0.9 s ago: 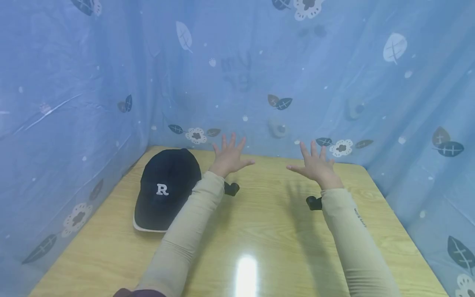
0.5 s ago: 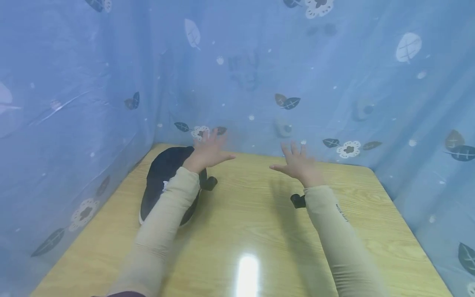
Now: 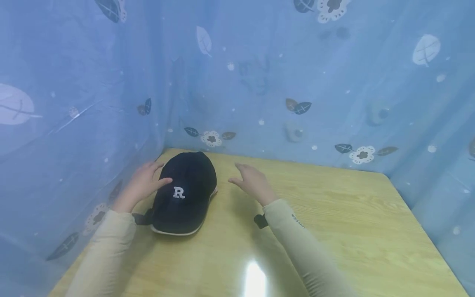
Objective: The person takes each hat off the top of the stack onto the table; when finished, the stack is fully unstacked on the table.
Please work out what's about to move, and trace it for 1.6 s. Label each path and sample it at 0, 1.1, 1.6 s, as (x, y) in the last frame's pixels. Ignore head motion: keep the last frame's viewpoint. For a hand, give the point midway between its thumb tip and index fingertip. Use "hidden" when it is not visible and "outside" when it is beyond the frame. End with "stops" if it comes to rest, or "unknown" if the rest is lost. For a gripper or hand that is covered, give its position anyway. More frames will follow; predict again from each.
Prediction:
black cap with white R: (184, 192) (185, 183) (223, 168)
left hand: (167, 172) (158, 197) (194, 179)
right hand: (232, 172) (214, 172) (256, 156)

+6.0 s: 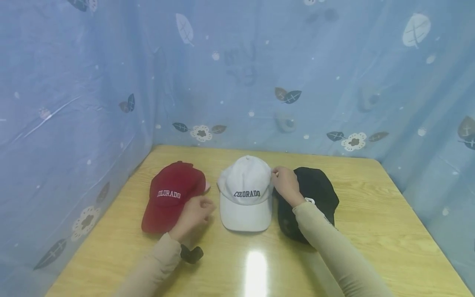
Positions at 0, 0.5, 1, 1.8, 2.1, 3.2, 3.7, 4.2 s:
white Colorado cap: (246, 193) (255, 205) stops
red Colorado cap: (171, 195) (171, 195) (175, 197) (198, 173) (273, 165) (384, 218) (383, 222) (383, 222)
left hand: (213, 206) (144, 211) (146, 222) (171, 194) (245, 185) (359, 236) (322, 201) (170, 194)
right hand: (273, 175) (221, 177) (201, 190) (230, 157) (304, 153) unknown

